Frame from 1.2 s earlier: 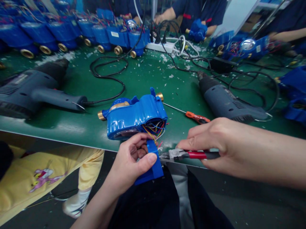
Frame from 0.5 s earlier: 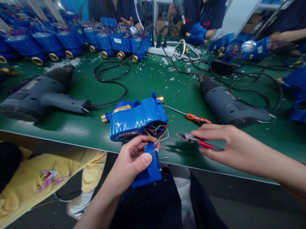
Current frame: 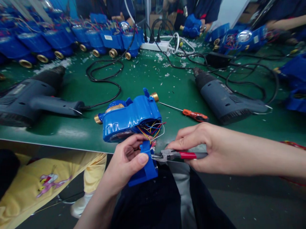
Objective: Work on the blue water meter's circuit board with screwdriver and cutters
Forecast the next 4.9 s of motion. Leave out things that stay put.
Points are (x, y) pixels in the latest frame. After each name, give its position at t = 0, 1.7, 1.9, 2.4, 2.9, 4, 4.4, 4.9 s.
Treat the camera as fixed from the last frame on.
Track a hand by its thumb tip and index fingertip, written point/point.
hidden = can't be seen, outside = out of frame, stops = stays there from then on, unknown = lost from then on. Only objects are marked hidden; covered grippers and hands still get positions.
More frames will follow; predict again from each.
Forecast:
blue circuit board module with LCD: (145, 165) (139, 168) (140, 168) (159, 155) (165, 143) (168, 142) (168, 145) (163, 151)
red-handled cutters: (178, 155) (191, 137) (194, 136) (188, 123) (191, 123) stops
orange-handled screwdriver: (185, 113) (185, 113) (185, 113) (180, 101) (172, 92) stops
left hand: (148, 153)/(152, 139) (137, 159)/(151, 142) (141, 157)/(152, 142) (152, 159)/(158, 134) (160, 157)/(152, 132) (127, 166)/(135, 165) (163, 158)/(159, 157) (159, 152)/(150, 162)
right hand: (185, 160)/(181, 170) (193, 138)/(187, 142) (197, 139)/(187, 138) (189, 127)/(192, 131) (167, 150)/(169, 125) (180, 146)/(175, 129) (173, 151)/(173, 142) (176, 157)/(170, 155)

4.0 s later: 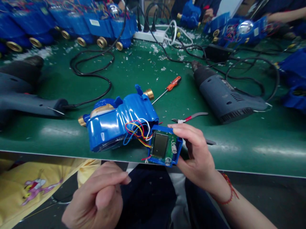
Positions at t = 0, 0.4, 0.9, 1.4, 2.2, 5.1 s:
blue circuit board module with LCD: (164, 146) (164, 150) (159, 157) (166, 140) (162, 147) (161, 144)
left hand: (115, 181)/(126, 175) (159, 166)/(154, 163) (154, 158)/(145, 168) (136, 168)/(143, 170) (148, 147)/(148, 143) (107, 148)/(82, 111)
right hand: (177, 148)/(172, 133) (170, 155)/(170, 148) (173, 164)/(166, 164) (166, 152)/(167, 130) (161, 159)/(163, 134) (165, 151)/(164, 125)

